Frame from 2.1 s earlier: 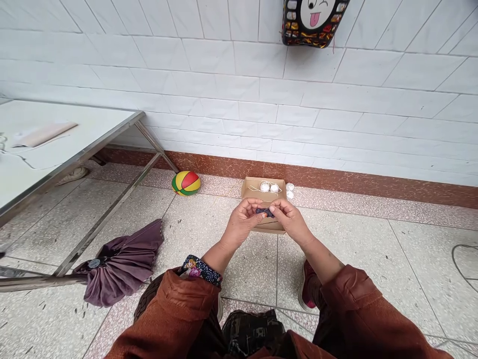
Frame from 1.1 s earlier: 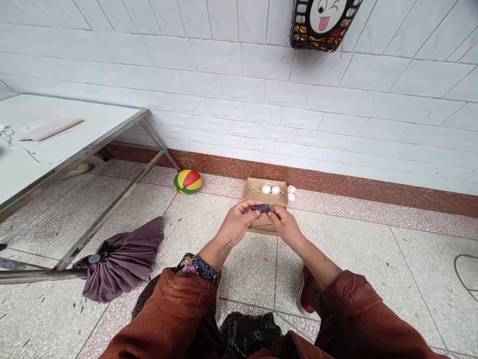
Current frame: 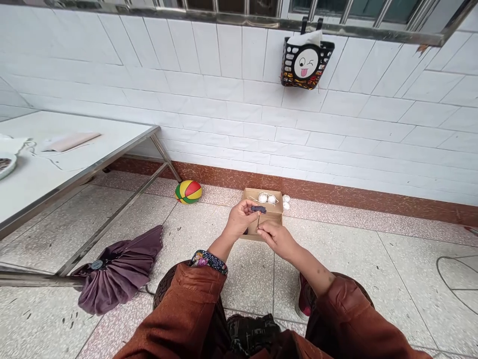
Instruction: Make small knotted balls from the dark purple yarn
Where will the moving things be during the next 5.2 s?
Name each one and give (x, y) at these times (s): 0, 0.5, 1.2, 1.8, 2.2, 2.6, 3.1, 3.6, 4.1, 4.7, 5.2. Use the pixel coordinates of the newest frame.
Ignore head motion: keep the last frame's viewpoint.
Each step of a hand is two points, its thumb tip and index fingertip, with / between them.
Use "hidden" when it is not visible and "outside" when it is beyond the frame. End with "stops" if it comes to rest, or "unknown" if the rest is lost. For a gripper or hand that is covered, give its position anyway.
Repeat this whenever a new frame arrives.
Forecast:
dark purple yarn bundle: (258, 209) (262, 213) (264, 215) (268, 221) (264, 222) (260, 215) (271, 225) (262, 217) (264, 215) (263, 214) (273, 229)
left hand: (264, 214)/(257, 207) (264, 218)/(258, 211) (266, 219)/(262, 213) (269, 225)/(264, 218) (264, 227)/(263, 222) (260, 220)/(258, 210) (269, 229)/(266, 222) (263, 222)/(259, 219) (262, 216)/(258, 214) (261, 217)/(256, 214) (269, 229)/(265, 226)
right hand: (260, 229)/(257, 233) (262, 215)/(261, 218) (265, 220)/(263, 223) (270, 216)/(268, 221) (271, 219)/(268, 222) (262, 232)/(261, 236) (269, 214)/(267, 218) (266, 223)/(264, 226) (262, 223)/(258, 225) (261, 221)/(258, 225) (268, 214)/(266, 218)

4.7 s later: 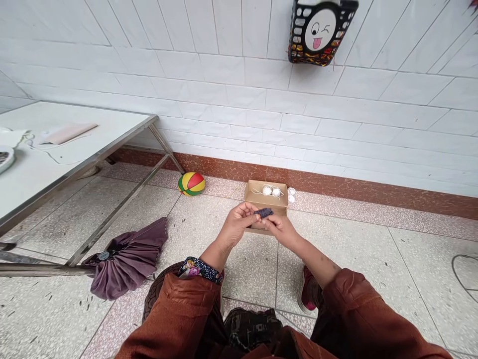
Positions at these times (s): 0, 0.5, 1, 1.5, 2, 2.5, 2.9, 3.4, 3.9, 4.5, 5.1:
dark purple yarn bundle: (264, 212) (275, 229) (265, 222) (263, 208) (269, 216) (270, 218) (273, 220) (265, 211) (270, 223) (262, 212) (265, 212)
left hand: (261, 217)/(257, 213) (270, 231)/(266, 226) (266, 222)/(261, 220) (260, 211)/(255, 209) (268, 219)/(265, 214) (270, 218)/(270, 215) (273, 224)/(267, 217) (267, 215)/(266, 208) (273, 227)/(269, 215) (266, 217)/(260, 207) (267, 218)/(267, 210)
right hand: (263, 220)/(259, 224) (270, 212)/(268, 217) (265, 218)/(262, 221) (261, 223)/(260, 228) (272, 212)/(266, 214) (271, 213)/(266, 213) (271, 211)/(269, 214) (267, 220)/(265, 222) (270, 214)/(273, 219) (266, 226)/(263, 229) (268, 218)/(267, 221)

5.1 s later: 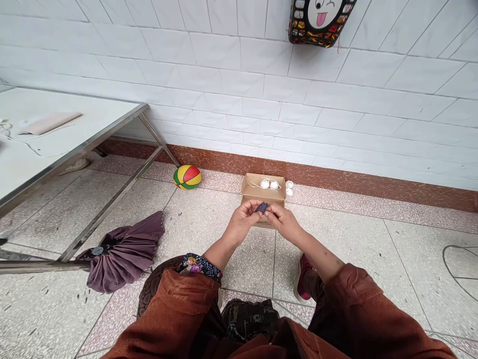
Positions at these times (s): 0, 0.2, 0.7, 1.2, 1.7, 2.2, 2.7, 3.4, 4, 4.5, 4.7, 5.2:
dark purple yarn bundle: (262, 207) (260, 209) (267, 220) (264, 210) (263, 214) (261, 205) (270, 216) (267, 211) (268, 211) (273, 220) (266, 209) (271, 221)
left hand: (264, 214)/(264, 205) (263, 214)/(262, 206) (269, 225)/(264, 218) (265, 217)/(264, 207) (268, 219)/(262, 214) (263, 213)/(257, 207) (270, 222)/(264, 213) (267, 217)/(261, 203) (267, 218)/(264, 201) (272, 225)/(271, 204) (267, 216)/(267, 200) (271, 225)/(271, 203)
right hand: (265, 213)/(264, 216) (262, 221)/(262, 224) (268, 211)/(269, 215) (267, 214)/(265, 216) (266, 219)/(265, 221) (264, 222)/(261, 224) (270, 214)/(267, 218) (266, 217)/(263, 221) (269, 212)/(266, 217) (274, 207)/(272, 211) (269, 212)/(267, 215) (268, 211)/(267, 215)

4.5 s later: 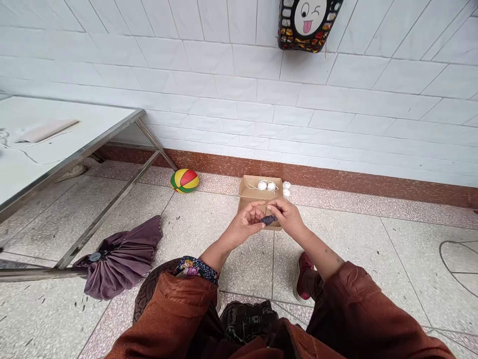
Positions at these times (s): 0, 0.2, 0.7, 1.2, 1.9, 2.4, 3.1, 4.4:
dark purple yarn bundle: (267, 219) (261, 209) (265, 220) (259, 209) (252, 208) (262, 215) (259, 208) (253, 208)
left hand: (267, 225)/(265, 204) (261, 215)/(261, 201) (265, 225)/(265, 203) (264, 216)/(264, 204) (257, 208)/(253, 208) (260, 218)/(258, 213) (257, 211)/(253, 202) (254, 213)/(248, 203)
right hand: (268, 207)/(266, 211) (264, 212)/(262, 215) (262, 211)/(262, 215) (263, 210)/(261, 210) (261, 216)/(257, 218) (264, 211)/(264, 216) (263, 213)/(261, 218) (255, 222)/(253, 228)

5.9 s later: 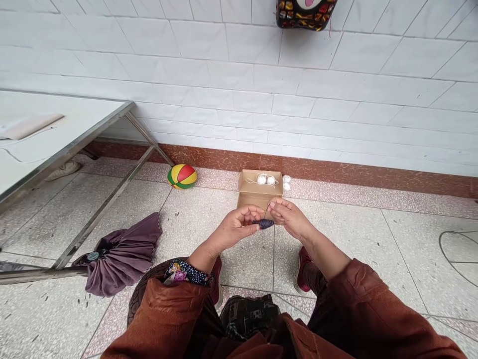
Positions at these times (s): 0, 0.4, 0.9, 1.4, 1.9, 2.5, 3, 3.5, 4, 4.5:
dark purple yarn bundle: (264, 223) (266, 218) (258, 205) (261, 211) (261, 214) (261, 217) (251, 205) (264, 219) (261, 220) (253, 208)
left hand: (261, 227)/(264, 214) (264, 223)/(262, 215) (258, 210)/(257, 200) (259, 213)/(262, 204) (261, 217)/(261, 210) (264, 222)/(259, 211) (253, 208)/(247, 200) (263, 225)/(258, 203) (263, 225)/(258, 205) (256, 213)/(247, 198)
right hand: (270, 203)/(270, 211) (273, 201)/(269, 207) (263, 212)/(261, 215) (266, 216)/(266, 222) (266, 210)/(268, 219) (266, 210)/(265, 215) (254, 228)/(255, 233) (263, 210)/(261, 215) (267, 211)/(265, 216) (258, 226)/(256, 230)

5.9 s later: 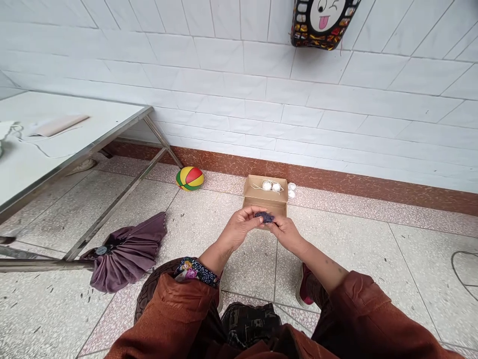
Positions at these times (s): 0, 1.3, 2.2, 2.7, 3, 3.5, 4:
left hand: (265, 220)/(266, 211) (270, 224)/(267, 215) (277, 228)/(268, 221) (274, 227)/(269, 214) (266, 220)/(260, 214) (274, 228)/(266, 217) (270, 231)/(264, 217)
right hand: (266, 221)/(261, 223) (270, 218)/(270, 224) (275, 218)/(270, 220) (273, 215)/(271, 220) (269, 225)/(268, 229) (272, 217)/(271, 221) (270, 225)/(268, 227)

